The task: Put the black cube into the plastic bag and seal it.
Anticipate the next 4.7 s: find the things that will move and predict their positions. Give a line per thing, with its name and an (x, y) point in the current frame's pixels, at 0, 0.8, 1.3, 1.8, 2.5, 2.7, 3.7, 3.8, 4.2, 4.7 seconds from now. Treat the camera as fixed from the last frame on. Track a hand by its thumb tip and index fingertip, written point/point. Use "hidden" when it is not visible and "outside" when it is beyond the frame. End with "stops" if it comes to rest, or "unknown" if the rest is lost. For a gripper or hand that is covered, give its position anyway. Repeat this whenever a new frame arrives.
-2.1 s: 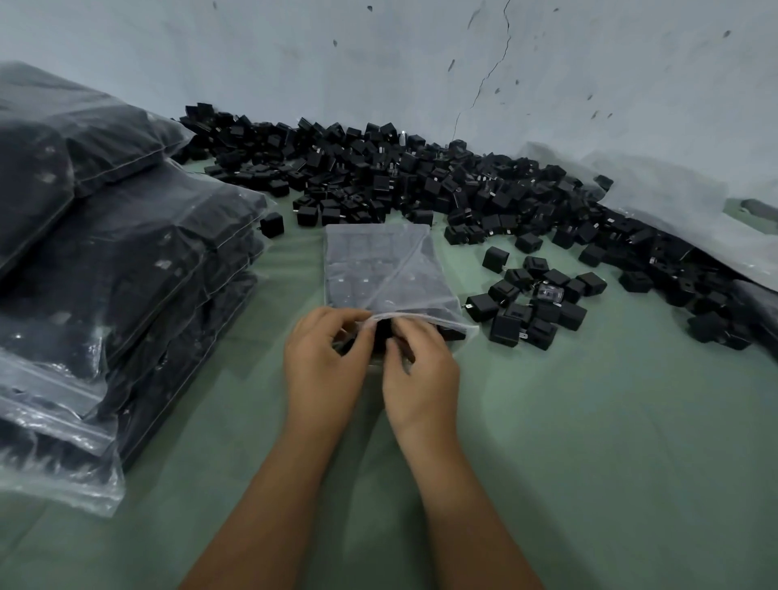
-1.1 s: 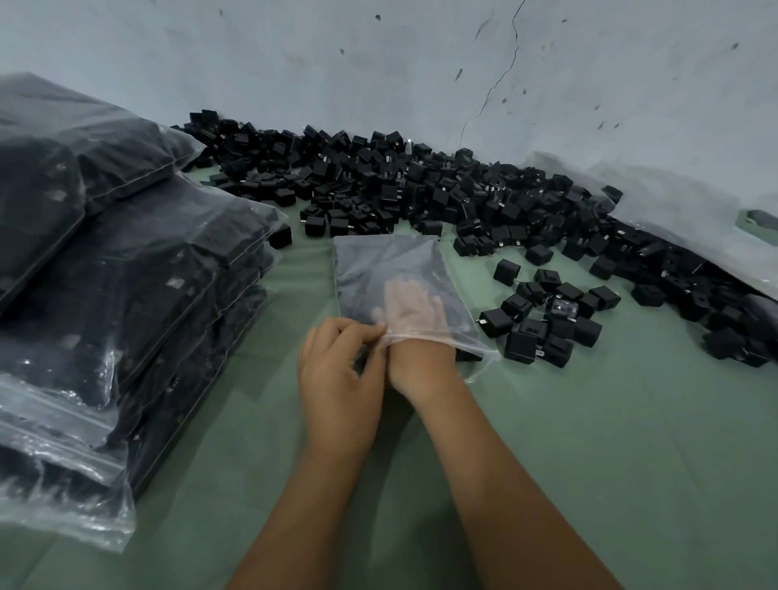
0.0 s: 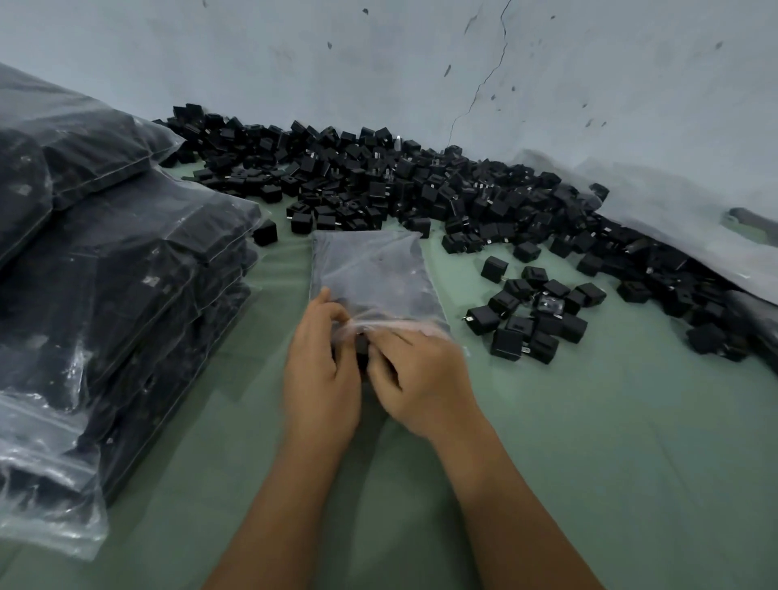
clear zip bag of black cubes: (377, 287) (384, 304) (385, 299) (384, 298) (382, 293) (378, 293) (372, 288) (374, 293) (381, 308) (383, 307)
black cube charger: (507, 343) (507, 357) (388, 358) (387, 359) hidden hidden hidden hidden hidden hidden
black cube charger: (542, 347) (542, 347) (542, 347) (542, 347) (542, 347) (542, 347) (542, 347) (542, 347) (516, 346) (484, 344)
black cube charger: (520, 327) (520, 327) (520, 327) (520, 327) (520, 327) (520, 327) (520, 327) (520, 327) (516, 329) (489, 324)
left hand: (343, 330)/(353, 328) (360, 357)/(366, 328) (365, 332)/(373, 306) (367, 347)/(378, 321) (367, 342)/(377, 317) (361, 343)/(372, 314) (356, 341)/(370, 310) (354, 337)/(368, 311) (367, 357)/(376, 338) (365, 353)/(382, 339)
right hand: (377, 338)/(373, 345) (482, 341)/(484, 331) (403, 354)/(390, 366) (400, 362)/(395, 361) (376, 374)/(375, 343) (365, 367)/(361, 335) unknown

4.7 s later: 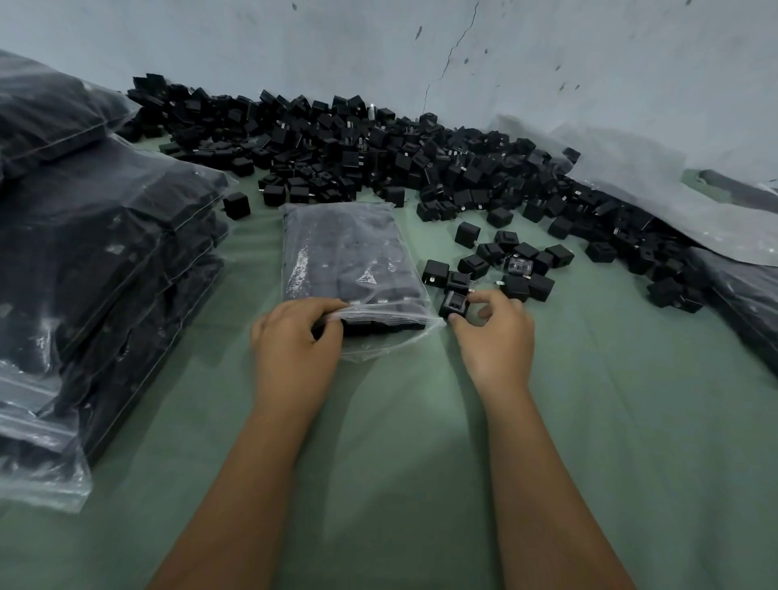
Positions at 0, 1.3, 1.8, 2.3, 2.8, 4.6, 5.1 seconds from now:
clear zip bag of black cubes: (351, 270) (352, 272) (352, 272) (351, 272) (349, 265) (339, 259) (340, 259)
black cube charger: (455, 305) (444, 298) (444, 304) (448, 298) (352, 311) hidden hidden
left hand: (336, 315)/(352, 301) (334, 313)/(350, 300) (332, 314)/(349, 300) (340, 311)/(353, 299) (332, 292)/(341, 280) (325, 301)/(335, 278) (326, 295)/(334, 276)
right hand: (455, 312)/(468, 292) (462, 314)/(445, 302) (471, 316)/(452, 306) (482, 313)/(462, 312) (378, 331)/(354, 316) unknown

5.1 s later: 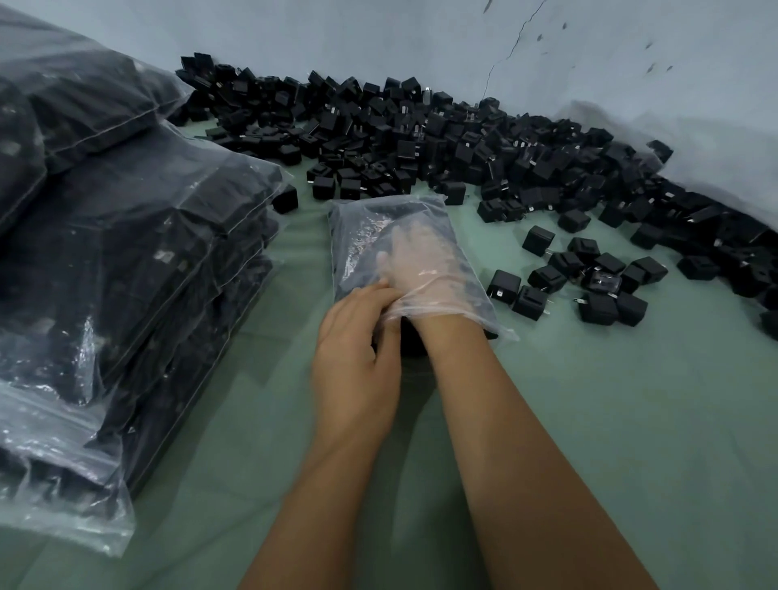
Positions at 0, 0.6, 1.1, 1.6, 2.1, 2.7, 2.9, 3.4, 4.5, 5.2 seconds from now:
clear zip bag of black cubes: (402, 268) (413, 285) (414, 284) (415, 283) (414, 276) (408, 272) (407, 270) (403, 265) (414, 281) (414, 279)
black cube charger: (529, 303) (535, 297) (517, 306) (528, 297) (418, 331) hidden hidden hidden hidden hidden
black cube charger: (503, 287) (503, 287) (503, 287) (503, 287) (503, 287) (503, 287) (503, 287) (503, 287) (508, 289) (436, 342)
left hand: (392, 314)/(400, 291) (393, 318)/(401, 301) (395, 319)/(405, 307) (395, 317)/(403, 311) (396, 316)/(409, 295) (399, 322)/(411, 287) (390, 322)/(405, 290) (392, 313)/(404, 288) (394, 318)/(404, 312) (392, 311)/(395, 295)
right hand: (387, 255)/(400, 236) (544, 309)/(531, 284) (555, 322)/(536, 319) (562, 319)/(548, 330) (443, 349)/(442, 324) (401, 304)/(409, 281) unknown

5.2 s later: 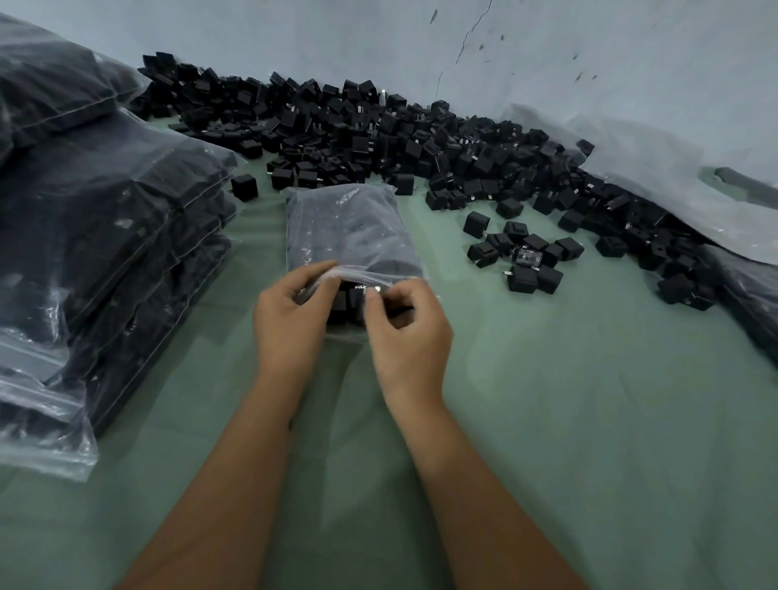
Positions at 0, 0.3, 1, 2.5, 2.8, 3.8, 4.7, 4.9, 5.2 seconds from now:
black cube charger: (523, 279) (523, 279) (523, 279) (523, 279) (523, 279) (479, 279) (416, 297) (351, 303) (347, 302)
left hand: (333, 276)/(337, 263) (336, 277)/(341, 260) (341, 284)/(346, 265) (342, 281)/(350, 254) (328, 280)/(338, 251) (332, 294)/(345, 257) (332, 285)/(343, 262) (329, 276)/(339, 261) (330, 277)/(339, 261)
right hand: (371, 287)/(382, 297) (363, 285)/(366, 285) (373, 316)/(352, 304) unknown

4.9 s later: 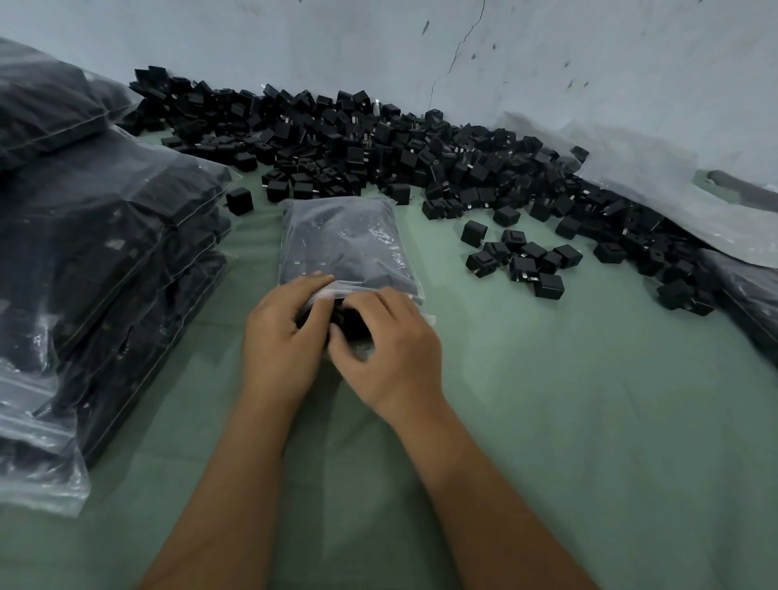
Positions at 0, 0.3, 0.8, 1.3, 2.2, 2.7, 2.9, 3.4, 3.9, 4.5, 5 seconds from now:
black cube charger: (548, 286) (548, 286) (548, 286) (548, 286) (548, 286) (548, 286) (548, 286) (548, 286) (545, 289) (473, 291) (457, 314)
bunch of black cube chargers: (519, 255) (519, 255) (519, 255) (519, 255) (519, 255) (519, 255) (519, 255) (519, 255) (513, 258) (442, 251) (442, 251)
right hand: (339, 322)/(347, 306) (349, 329)/(364, 312) (346, 337)/(333, 303) (326, 349)/(323, 308) (307, 231)/(336, 210) (303, 255)/(320, 224) unknown

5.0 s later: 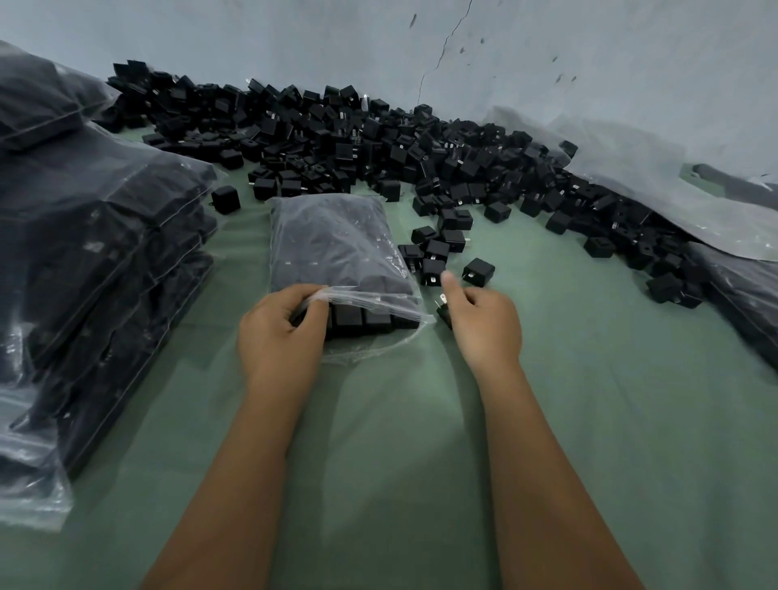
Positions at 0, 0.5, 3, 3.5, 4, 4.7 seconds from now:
black cube charger: (449, 311) (464, 303) hidden hidden hidden hidden
black cube charger: (433, 273) (433, 273) (433, 273) (433, 273) (441, 282) (452, 295)
right hand: (451, 273)/(465, 322) (449, 313)/(459, 278) unknown

